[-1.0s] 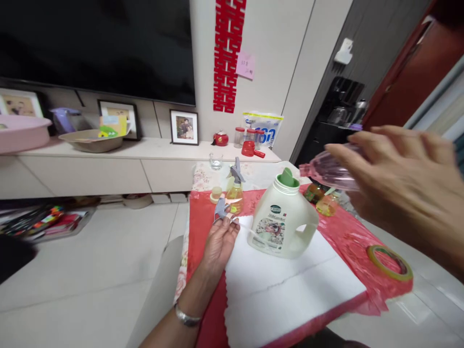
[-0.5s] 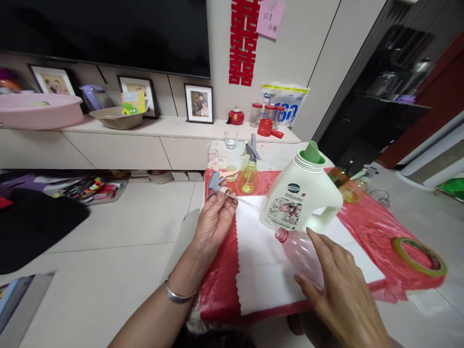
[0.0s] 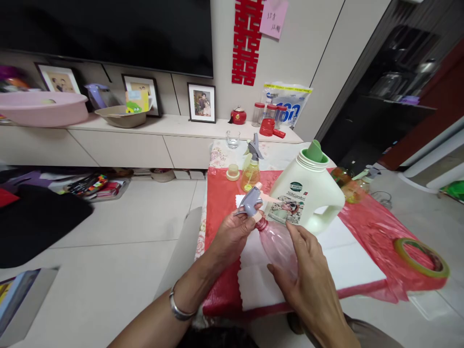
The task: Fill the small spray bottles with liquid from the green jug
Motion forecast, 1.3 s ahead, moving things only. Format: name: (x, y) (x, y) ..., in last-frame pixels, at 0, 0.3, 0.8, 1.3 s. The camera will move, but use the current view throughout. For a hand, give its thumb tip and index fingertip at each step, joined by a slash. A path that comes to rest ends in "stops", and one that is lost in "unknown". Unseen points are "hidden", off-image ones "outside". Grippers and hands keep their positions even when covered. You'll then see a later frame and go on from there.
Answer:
pink clear spray bottle: (279, 246) (273, 247) (268, 241) (263, 252)
grey spray head with pink collar: (251, 201) (248, 200) (234, 192) (240, 197)
left hand: (258, 216)/(258, 205) (254, 219)/(258, 209) (245, 210)/(245, 199) (245, 216)/(250, 207)
right hand: (279, 257)/(288, 223) (270, 259)/(281, 223) (296, 247)/(283, 224) (285, 244)/(265, 236)

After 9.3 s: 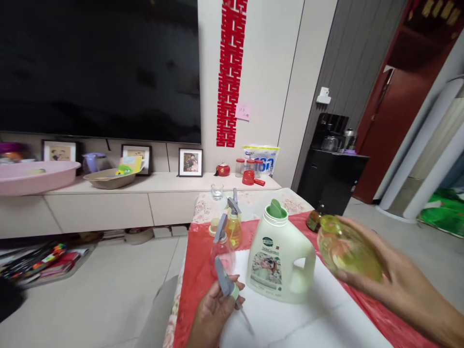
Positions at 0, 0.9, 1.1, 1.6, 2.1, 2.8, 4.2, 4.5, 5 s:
yellow-green clear spray bottle: (349, 251) (302, 204) (297, 198) (300, 185) (301, 184) (319, 325) outside (270, 333) (265, 334)
grey spray head with green collar: (225, 280) (224, 285) (225, 285) (225, 285) (224, 285) (200, 266) (227, 291) (219, 281) (216, 279)
left hand: (235, 293)/(235, 279) (232, 292)/(234, 280) (232, 293)/(234, 280) (231, 292)/(234, 281) (230, 291)/(234, 279) (206, 270)/(207, 264) (224, 310)/(236, 293) (218, 291)/(235, 286) (218, 295)/(223, 284)
right hand: (339, 264)/(339, 220) (317, 208)/(290, 194) (309, 206)/(289, 197) (292, 199)/(285, 197) (296, 198)/(284, 194) (306, 336)/(294, 283) outside/(258, 297) outside/(281, 291) (274, 326)/(275, 299)

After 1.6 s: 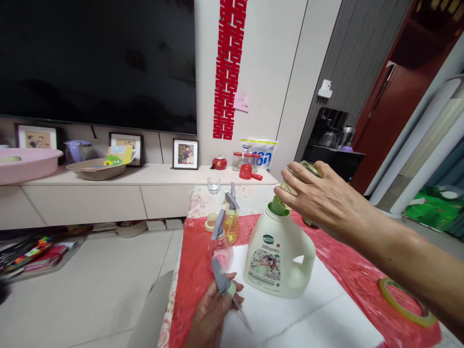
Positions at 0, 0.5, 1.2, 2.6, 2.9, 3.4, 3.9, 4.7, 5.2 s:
yellow-green clear spray bottle: (302, 181) (302, 180) (304, 319) (256, 341) (255, 325) (251, 328) (249, 330) (246, 323) (225, 286)
grey spray head with green collar: (222, 278) (221, 279) (194, 267) (212, 291) (206, 282) (201, 283) (200, 282) (200, 291) (217, 266)
left hand: (230, 291)/(233, 277) (230, 290)/(232, 276) (204, 268)/(205, 261) (224, 310)/(236, 292) (217, 291)/(234, 284) (218, 296)/(222, 282) (215, 293)/(222, 282) (216, 307)/(223, 288) (225, 278)/(227, 264)
right hand: (296, 196)/(289, 194) (301, 195)/(288, 191) (307, 335)/(295, 282) (257, 347)/(258, 295) outside/(282, 289) (276, 326)/(274, 294) (272, 335)/(269, 304) (260, 346)/(270, 304) (284, 325)/(284, 298)

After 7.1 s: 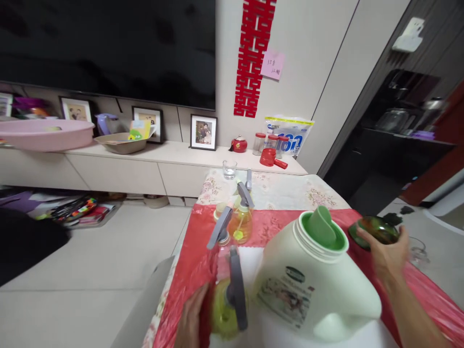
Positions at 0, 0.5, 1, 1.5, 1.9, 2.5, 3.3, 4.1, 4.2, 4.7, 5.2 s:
dark green pump bottle: (373, 233) (364, 302) hidden outside hidden (394, 231) (406, 184) hidden hidden outside outside
black pump head with tube: (399, 216) (389, 278) hidden hidden (140, 337) (153, 341) (160, 344) outside outside outside outside

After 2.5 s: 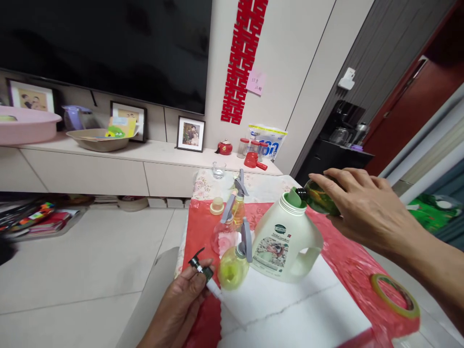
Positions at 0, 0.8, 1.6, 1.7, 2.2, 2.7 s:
dark green pump bottle: (324, 196) (325, 172) (364, 249) (339, 293) (293, 312) (271, 322)
black pump head with tube: (202, 269) (206, 271) (202, 272) (201, 269) (207, 268) (230, 289)
left hand: (208, 272)/(211, 261) (212, 273)/(216, 264) (211, 272)/(213, 261) (210, 271)/(210, 258) (216, 272)/(213, 258) (241, 301)/(235, 276)
right hand: (332, 201)/(312, 178) (324, 187)/(296, 183) (348, 268)/(354, 214) (334, 305)/(335, 249) (301, 328)/(285, 282) (276, 342)/(267, 288)

